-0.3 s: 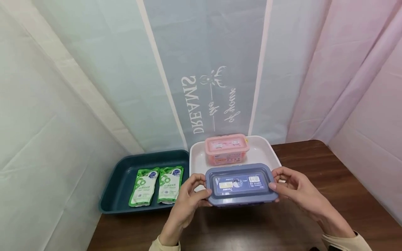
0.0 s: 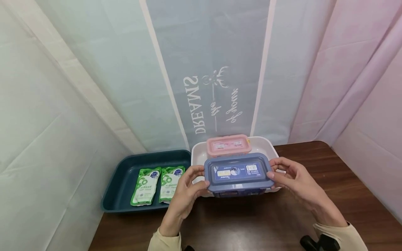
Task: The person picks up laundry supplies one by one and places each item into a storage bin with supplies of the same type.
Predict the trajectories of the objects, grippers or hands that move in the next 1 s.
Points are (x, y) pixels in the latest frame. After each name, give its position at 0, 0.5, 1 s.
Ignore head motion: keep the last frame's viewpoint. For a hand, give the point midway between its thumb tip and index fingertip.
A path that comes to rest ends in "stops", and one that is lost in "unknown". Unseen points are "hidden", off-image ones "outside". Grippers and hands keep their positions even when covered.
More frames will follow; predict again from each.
blue lidded plastic box: (239, 176) (233, 163) (231, 166)
left hand: (211, 176) (209, 164) (211, 167)
right hand: (273, 172) (263, 160) (259, 164)

